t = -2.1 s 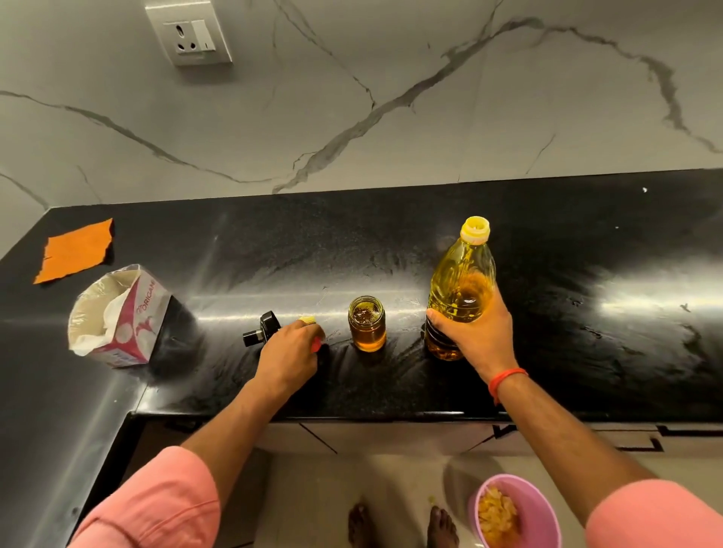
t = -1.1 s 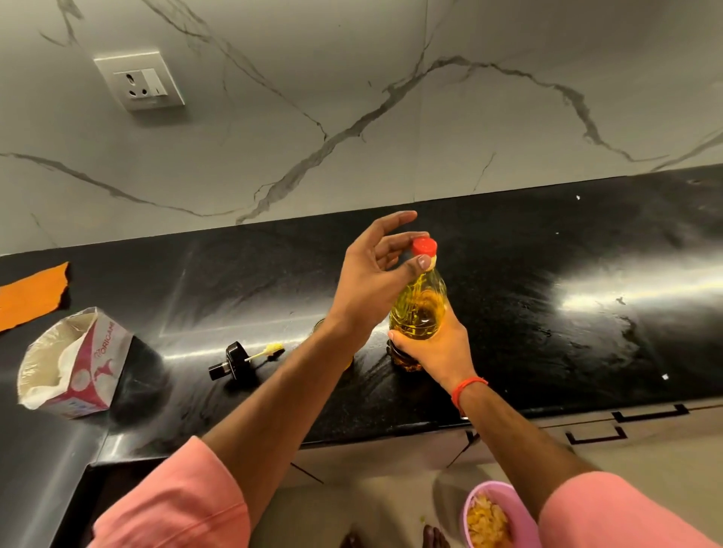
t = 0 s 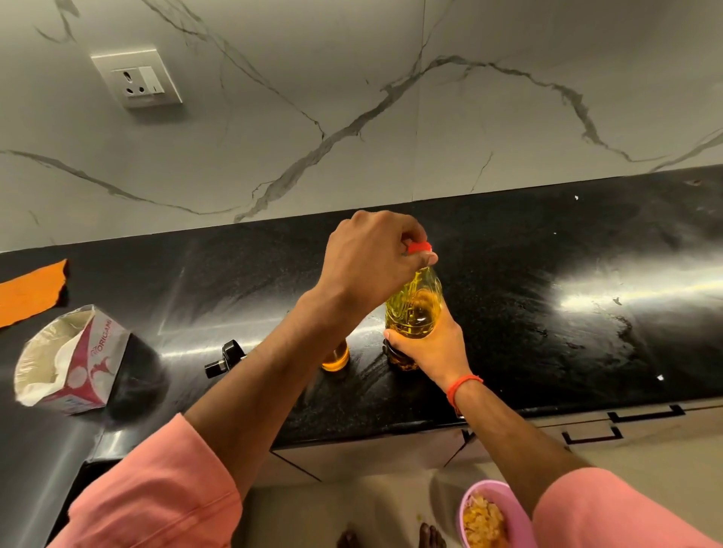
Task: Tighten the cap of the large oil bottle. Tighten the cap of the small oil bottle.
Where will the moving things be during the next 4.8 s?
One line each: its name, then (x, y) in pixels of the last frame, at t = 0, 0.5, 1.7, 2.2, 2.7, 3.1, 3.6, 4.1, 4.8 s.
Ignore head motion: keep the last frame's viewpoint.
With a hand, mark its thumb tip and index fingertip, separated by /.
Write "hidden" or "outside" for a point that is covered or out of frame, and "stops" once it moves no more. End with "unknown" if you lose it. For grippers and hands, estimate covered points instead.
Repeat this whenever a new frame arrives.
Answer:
black sprayer cap with tube: (229, 356) (229, 356) (229, 356) (229, 356) (229, 356) (229, 361) (233, 336) (279, 301) (329, 323)
left hand: (440, 248)/(426, 234) (398, 254)/(423, 233) (432, 255)/(431, 241) (402, 274)/(393, 223) (230, 371)/(212, 328) (245, 381)/(232, 338) (245, 356)/(238, 322) (281, 321)/(293, 275) (316, 323)/(338, 293)
right hand: (384, 334)/(414, 295) (386, 335)/(415, 297) (385, 337)/(413, 297) (379, 339)/(408, 295) (386, 384)/(415, 364) (337, 393)/(351, 377) (335, 381)/(348, 364) (324, 376)/(351, 327) (310, 347)/(336, 306)

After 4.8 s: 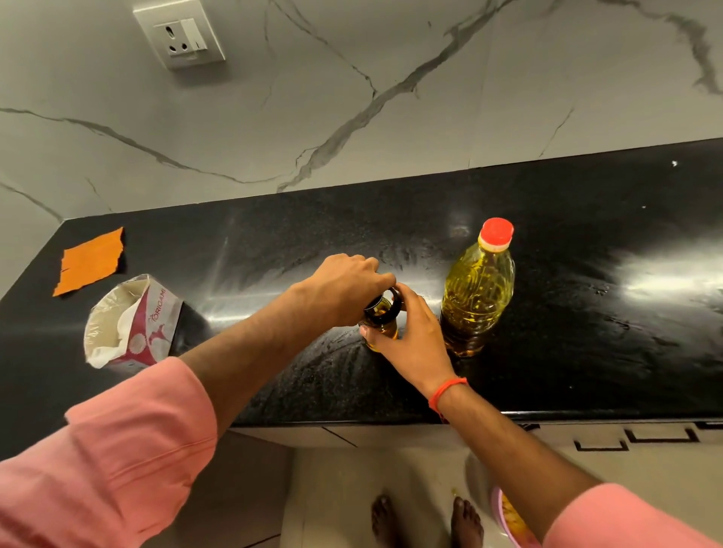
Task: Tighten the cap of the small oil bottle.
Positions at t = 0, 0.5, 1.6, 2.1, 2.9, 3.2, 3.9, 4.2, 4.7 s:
left hand: (367, 303)/(391, 272) (368, 311)/(389, 272) (386, 311)/(389, 283) (376, 298)/(382, 285) (372, 299)/(368, 295) (376, 331)/(379, 287) (387, 334)/(379, 286) (389, 321)/(376, 299) (377, 312)/(382, 292)
right hand: (362, 328)/(389, 286) (368, 327)/(385, 291) (363, 329)/(380, 293) (364, 331)/(380, 294) (365, 333)/(381, 296) (361, 334)/(379, 299) (361, 338)/(376, 311) stops

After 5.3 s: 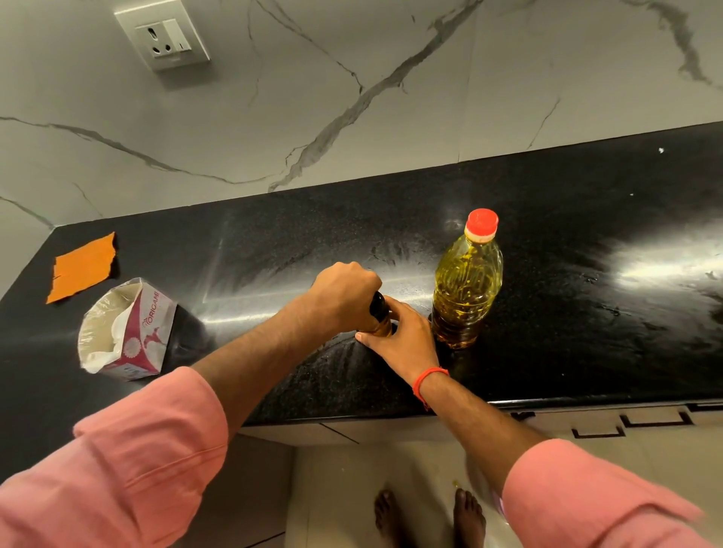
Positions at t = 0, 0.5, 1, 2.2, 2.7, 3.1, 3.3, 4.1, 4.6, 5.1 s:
left hand: (382, 312)/(362, 297) (372, 314)/(371, 299) (384, 312)/(356, 297) (381, 309)/(363, 299) (375, 310)/(375, 303) (361, 328)/(382, 296) (365, 310)/(387, 291) (368, 319)/(387, 292) (384, 312)/(356, 294) (376, 319)/(370, 298)
right hand: (356, 335)/(369, 307) (357, 337)/(370, 310) (357, 336)/(368, 308) (356, 337)/(368, 314) (358, 338)/(371, 319) (354, 338)/(370, 316) (357, 340)/(371, 316) (355, 343)/(367, 324) (354, 342)/(363, 316) (361, 347)/(370, 323)

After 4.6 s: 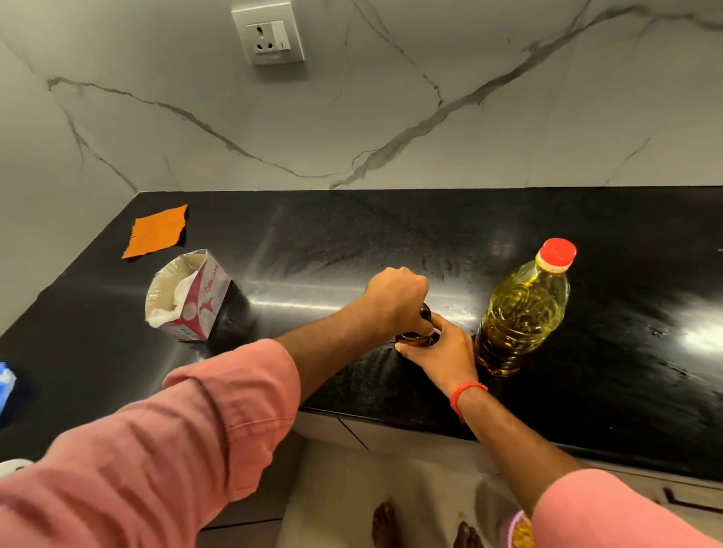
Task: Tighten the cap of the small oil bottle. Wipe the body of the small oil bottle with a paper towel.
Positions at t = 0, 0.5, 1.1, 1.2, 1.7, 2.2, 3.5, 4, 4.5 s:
black sprayer cap with tube: (423, 320) (425, 321) (418, 317) (416, 317) (415, 319) (417, 320) (416, 318) (415, 320) (400, 255)
small glass oil bottle: (419, 338) (422, 340) (418, 344) (416, 345) (412, 344) (409, 342) (416, 345) (414, 341) (402, 297)
white paper towel: hidden hidden hidden hidden (152, 314) (161, 312) (432, 378) (457, 371) (437, 284)
left hand: (430, 325)/(406, 301) (421, 330)/(417, 308) (375, 354)/(354, 289) (326, 347)/(310, 308) (151, 324)/(145, 309) (150, 314)/(149, 314) (402, 353)/(390, 329) (441, 350)/(423, 329) (428, 307)/(417, 286)
right hand: (395, 348)/(407, 325) (401, 354)/(413, 333) (388, 369)/(419, 311) (384, 368)/(425, 303) (381, 345)/(419, 291) (378, 343)/(411, 293) (432, 371)/(430, 360) (463, 369)/(455, 354) (436, 294)/(431, 271)

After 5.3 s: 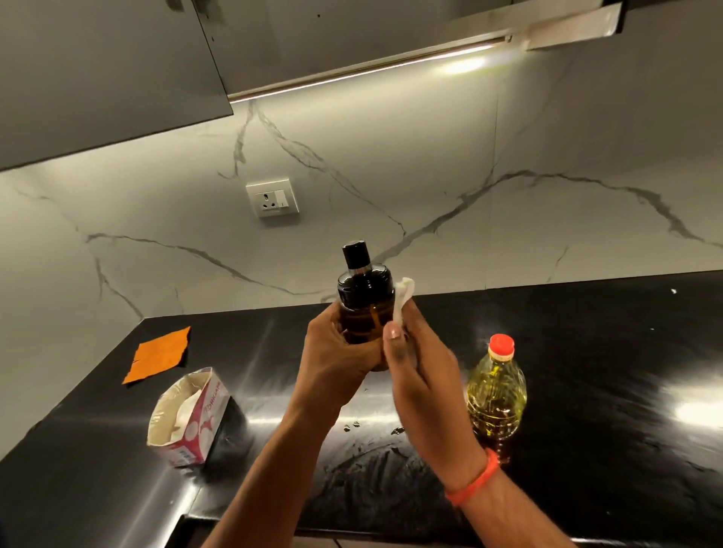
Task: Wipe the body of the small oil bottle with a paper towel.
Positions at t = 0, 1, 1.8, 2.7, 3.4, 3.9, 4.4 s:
black sprayer cap with tube: (364, 278) (347, 270) (359, 261) (363, 283) (350, 285) (347, 276) (357, 296)
small glass oil bottle: (367, 327) (364, 321) (384, 315) (384, 329) (363, 330) (367, 325) (383, 351)
white paper towel: (402, 299) (388, 298) (385, 368) (399, 360) (387, 306) (411, 315) (405, 306)
left hand: (400, 341)/(389, 313) (396, 333)/(377, 297) (410, 326)/(392, 287) (412, 342)/(393, 306) (400, 346)/(384, 310) (393, 333)/(379, 302) (418, 357)/(408, 298)
right hand: (388, 323)/(381, 289) (422, 329)/(382, 290) (434, 311)/(369, 307) (449, 332)/(383, 325) (405, 330)/(383, 282) (356, 386)/(388, 313) (356, 375)/(374, 312)

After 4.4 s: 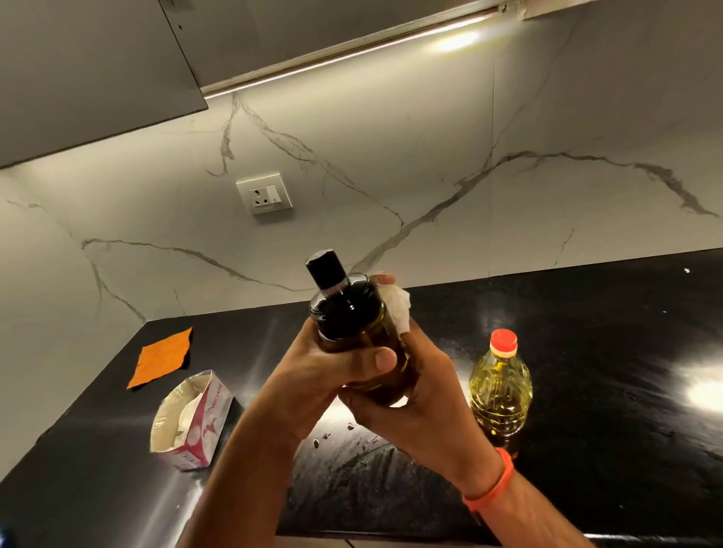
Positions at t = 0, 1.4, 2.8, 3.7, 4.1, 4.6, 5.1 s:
black sprayer cap with tube: (342, 301) (350, 274) (358, 263) (361, 275) (326, 271) (345, 287) (340, 274)
small glass oil bottle: (371, 360) (375, 341) (381, 330) (390, 345) (354, 324) (372, 348) (368, 332)
white paper towel: (396, 307) (405, 300) (418, 296) (420, 301) (385, 355) (404, 344) (389, 353)
left hand: (408, 367)/(398, 300) (406, 328)/(400, 273) (424, 330)/(421, 291) (422, 349)/(417, 283) (389, 313)/(380, 274) (406, 325)/(391, 290) (400, 318)/(382, 269)
right hand: (346, 384)/(364, 315) (341, 377)/(360, 312) (359, 371)/(389, 289) (411, 302)/(402, 283) (387, 352)/(386, 323) (392, 330)/(376, 292) (362, 369)/(396, 289)

